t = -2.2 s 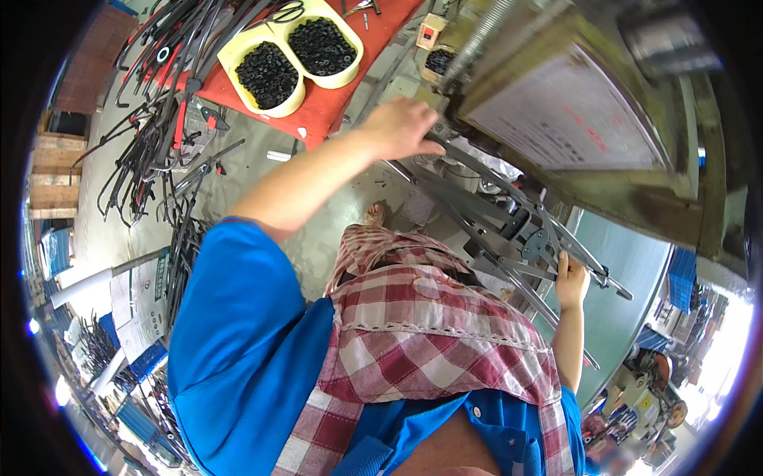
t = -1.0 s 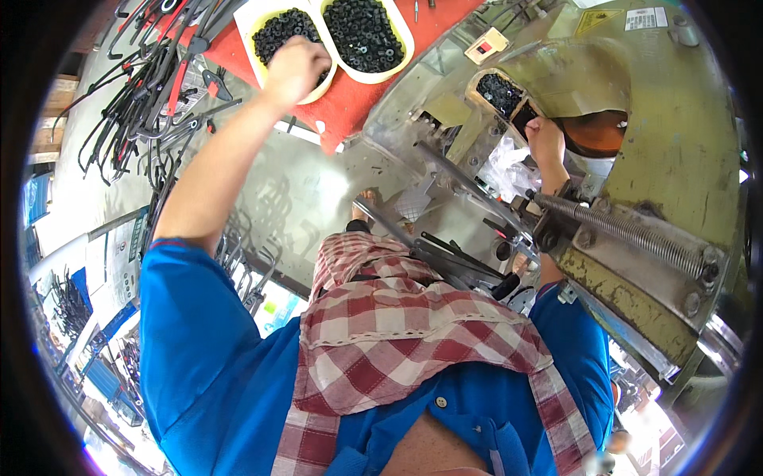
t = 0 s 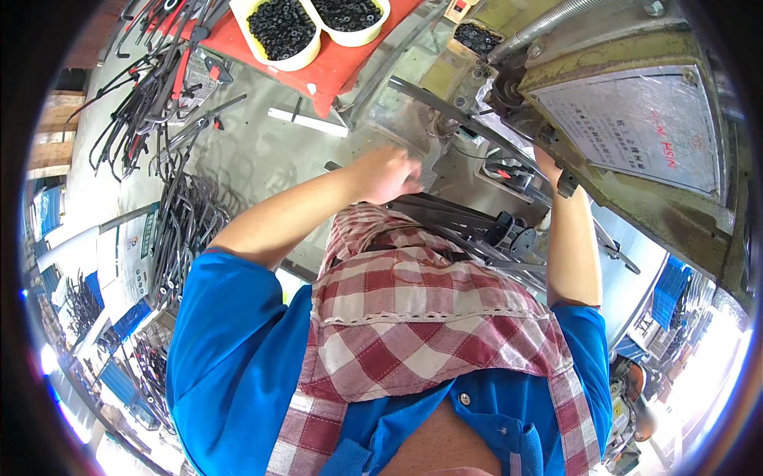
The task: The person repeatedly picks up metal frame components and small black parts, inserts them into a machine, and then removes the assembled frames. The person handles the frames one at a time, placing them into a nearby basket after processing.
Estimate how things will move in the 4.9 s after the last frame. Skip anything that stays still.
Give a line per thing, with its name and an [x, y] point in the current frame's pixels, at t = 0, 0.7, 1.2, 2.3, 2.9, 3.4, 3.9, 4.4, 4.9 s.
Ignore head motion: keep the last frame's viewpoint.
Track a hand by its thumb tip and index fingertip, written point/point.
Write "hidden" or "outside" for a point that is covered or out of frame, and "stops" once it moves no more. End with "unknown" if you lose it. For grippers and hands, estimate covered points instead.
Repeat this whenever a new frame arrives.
folding metal stroller frame with linkage and red tip: [495, 226] [497, 235] [500, 222] [505, 216] [528, 210] [526, 214] [536, 212] [549, 216] [609, 258]
left hand: [420, 185]/[415, 173] [477, 115]/[469, 115] [476, 125]/[449, 111] [476, 124]/[469, 122] [474, 117]/[468, 119] [483, 124]/[461, 155] [499, 139]/[486, 169] [490, 252]/[474, 236] [517, 238]/[508, 222]
right hand: [534, 119]/[539, 105] [520, 128]/[523, 107] [481, 122]/[484, 101] [489, 146]/[486, 124] [503, 240]/[511, 225] [491, 257]/[505, 240] [501, 257]/[505, 240] [519, 261]/[515, 246] [615, 257]/[617, 256]

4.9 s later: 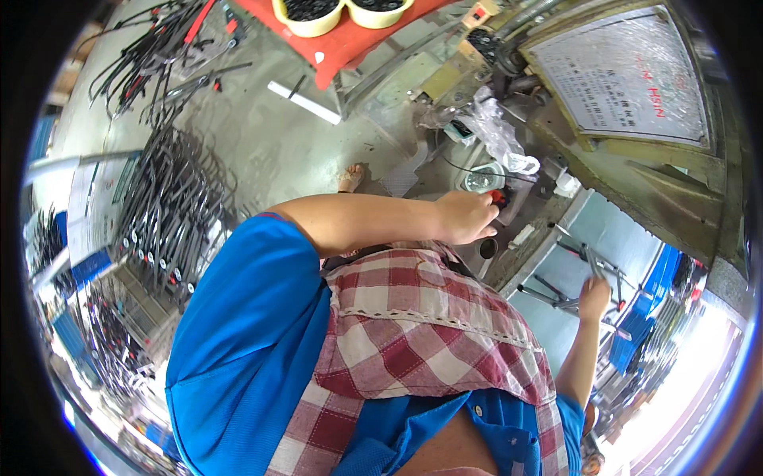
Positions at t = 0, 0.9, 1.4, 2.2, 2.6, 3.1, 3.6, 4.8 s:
folding metal stroller frame with linkage and red tip: [578, 286] hidden hidden hidden hidden hidden hidden [635, 241]
curved black hinged tube frame: hidden hidden [214, 268] [214, 268] [219, 260] [219, 262] [214, 266] [337, 322]
left hand: [492, 238]/[485, 222] [368, 170]/[363, 168] [359, 216]/[353, 218] [262, 250]/[269, 259] [237, 243]/[254, 252] [256, 247]/[262, 250] [248, 245]/[256, 245] [306, 271]/[313, 255]
right hand: [587, 280]/[589, 280] [523, 84]/[528, 81] [489, 101]/[492, 100] [369, 202]/[373, 206] [244, 221]/[250, 220] [219, 240]/[220, 236] [248, 239]/[249, 235] [417, 341]/[412, 315]

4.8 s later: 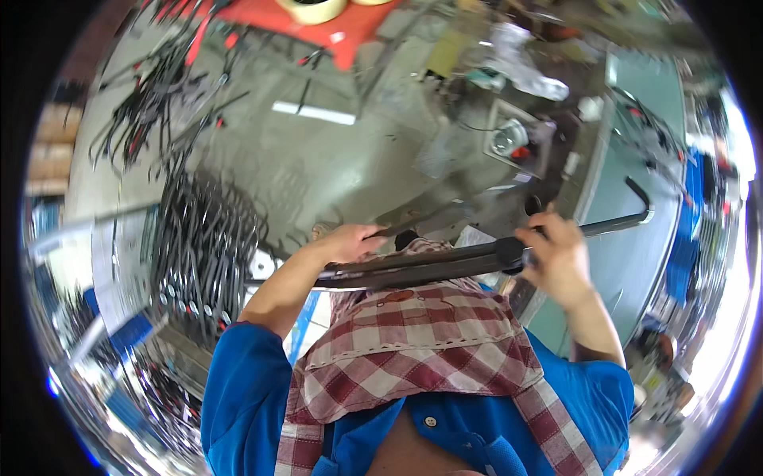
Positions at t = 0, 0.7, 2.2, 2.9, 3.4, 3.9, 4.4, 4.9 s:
curved black hinged tube frame: [459, 256] [584, 92] [535, 44] [534, 35] [504, 178] [247, 205] [85, 216] [100, 165]
left hand: [380, 248]/[381, 233] [475, 80]/[465, 63] [501, 69]/[480, 60] [495, 52]/[498, 46] [374, 216]/[361, 217] [225, 241]/[217, 231] [63, 219]/[52, 232] [102, 214]/[98, 227]
right hand: [528, 267]/[522, 235] [600, 209]/[612, 206] [546, 133]/[550, 125] [550, 137]/[560, 134] [490, 103]/[493, 113] [160, 85]/[186, 90] [88, 210]/[91, 208] [103, 163]/[104, 172]

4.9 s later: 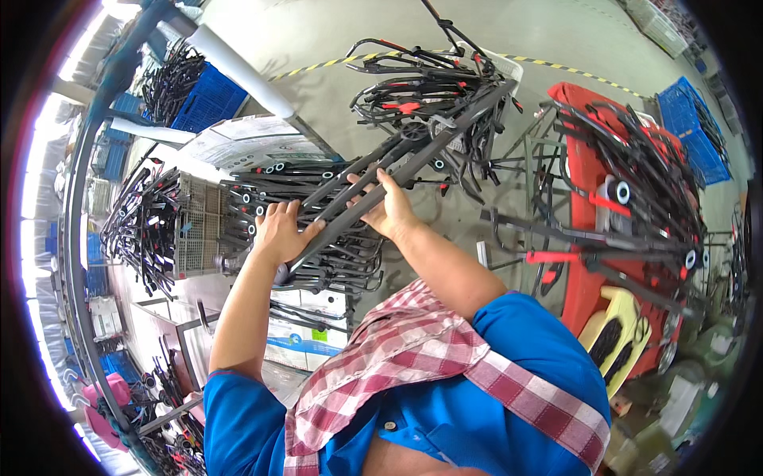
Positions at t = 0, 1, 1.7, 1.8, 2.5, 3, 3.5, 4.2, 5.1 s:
curved black hinged tube frame: hidden hidden [320, 238] [325, 235] [314, 271] [359, 387] outside outside [537, 463]
left hand: [321, 225]/[295, 204] [337, 311]/[331, 310] [337, 243]/[341, 248] [339, 229]/[337, 247] [349, 354]/[357, 348] [354, 340]/[352, 330] [448, 465]/[469, 463] [524, 462]/[532, 455] [551, 457]/[559, 447]
right hand: [381, 170]/[368, 173] [392, 251]/[385, 254] [398, 324]/[398, 326] [391, 323]/[391, 324] [335, 312]/[347, 302] [397, 451]/[395, 445] outside outside outside

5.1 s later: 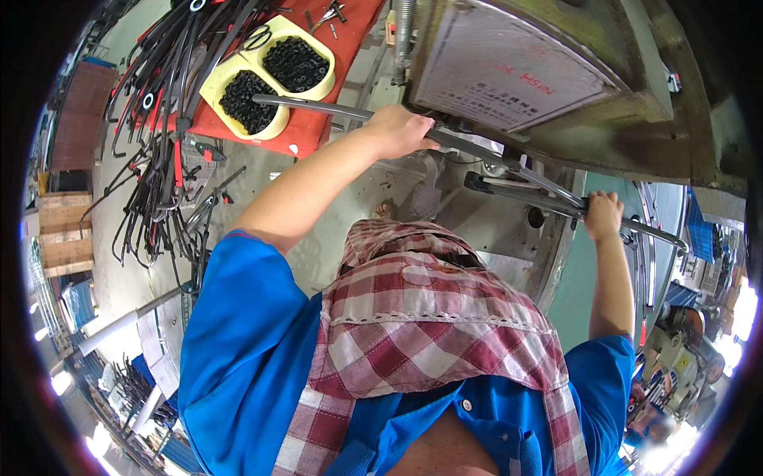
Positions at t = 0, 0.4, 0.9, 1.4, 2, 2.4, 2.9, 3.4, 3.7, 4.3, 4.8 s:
curved black hinged tube frame: [495, 161] [453, 147] [402, 147] [497, 154] [568, 180] [570, 180] [586, 195] stops
metal frame with disc linkage, white ring and red tip: [644, 244] [644, 244] [644, 244] [644, 244] [658, 222] [646, 207] [614, 289] [540, 356] [541, 346] [555, 327] [550, 298]
left hand: [436, 145]/[418, 131] [369, 79]/[366, 76] [300, 68]/[303, 70] [421, 133]/[416, 128] [374, 118]/[365, 117] [375, 123]/[370, 125] [447, 187]/[434, 184] [558, 321]/[556, 306] [544, 314]/[544, 300] [607, 294]/[602, 275] [543, 294]/[523, 291]
right hand: [586, 217]/[590, 201] [535, 180]/[535, 157] [527, 168]/[534, 155] [547, 169]/[561, 146] [657, 238]/[666, 236] [654, 237]/[659, 241] [618, 317]/[615, 324] [546, 387]/[544, 389] [574, 346]/[574, 348] [596, 326]/[594, 340] [588, 286]/[590, 296]

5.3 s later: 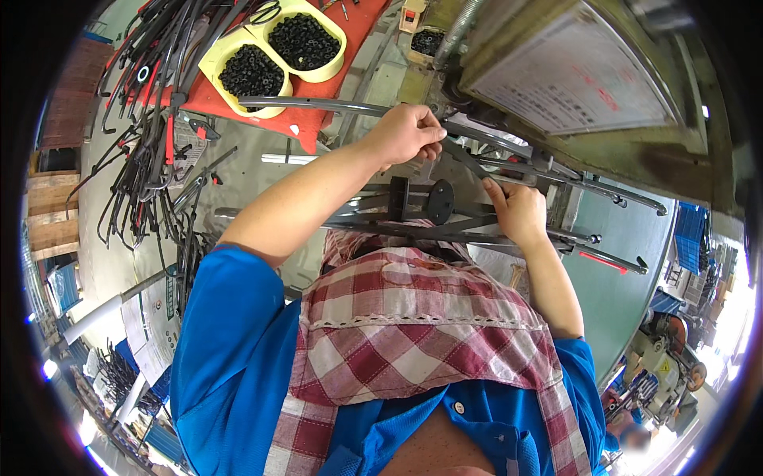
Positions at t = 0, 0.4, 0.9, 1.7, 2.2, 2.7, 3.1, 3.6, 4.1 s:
curved black hinged tube frame: [483, 137] [475, 133] [481, 140] [463, 138] [487, 163] [486, 187] [476, 172] [460, 180] [443, 186]
metal frame with disc linkage, white ring and red tip: [439, 214] [445, 204] [456, 210] [461, 213] [485, 231] [489, 242] [496, 230] stops
left hand: [445, 133]/[438, 137] [449, 124]/[434, 124] [455, 113]/[444, 113] [443, 41]/[436, 46] [444, 52]/[439, 49] [437, 46]/[436, 48] [432, 43]/[431, 44] [449, 98]/[447, 91] [451, 125]/[443, 119]
right hand: [484, 183]/[504, 205] [493, 175]/[515, 203] [500, 181]/[518, 209] [507, 190]/[522, 211] [534, 215]/[548, 214] [532, 244]/[545, 264] [542, 232]/[550, 256] [538, 230]/[552, 252] [541, 221]/[554, 238]

